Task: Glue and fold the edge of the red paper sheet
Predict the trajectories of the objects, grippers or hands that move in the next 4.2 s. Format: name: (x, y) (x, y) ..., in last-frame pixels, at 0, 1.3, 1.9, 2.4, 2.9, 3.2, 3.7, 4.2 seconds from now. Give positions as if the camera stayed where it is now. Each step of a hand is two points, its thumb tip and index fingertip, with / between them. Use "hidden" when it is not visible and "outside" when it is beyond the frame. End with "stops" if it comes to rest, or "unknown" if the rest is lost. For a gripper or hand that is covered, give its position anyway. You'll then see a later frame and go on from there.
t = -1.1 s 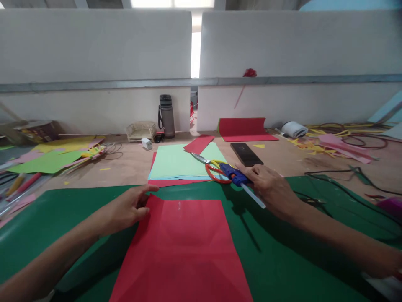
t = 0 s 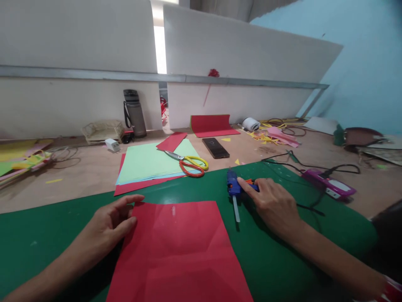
blue hot glue gun: (237, 186) (225, 178) stops
creased red paper sheet: (178, 251) (178, 251) (165, 254) (164, 254) (165, 254) (167, 255) (174, 252) (176, 250)
left hand: (142, 217)/(146, 200) (128, 218)/(132, 199) (130, 204)/(137, 192) (148, 209)/(152, 210) (148, 209)/(143, 212) (150, 211)/(143, 214) (157, 208)/(146, 214) (161, 206)/(146, 213)
right hand: (262, 189)/(241, 180) (238, 181)/(227, 173) (173, 247)/(159, 248) (157, 268)/(129, 254) (149, 274)/(121, 266) (150, 273)/(126, 261) (159, 262)/(154, 257) (160, 266)/(169, 273)

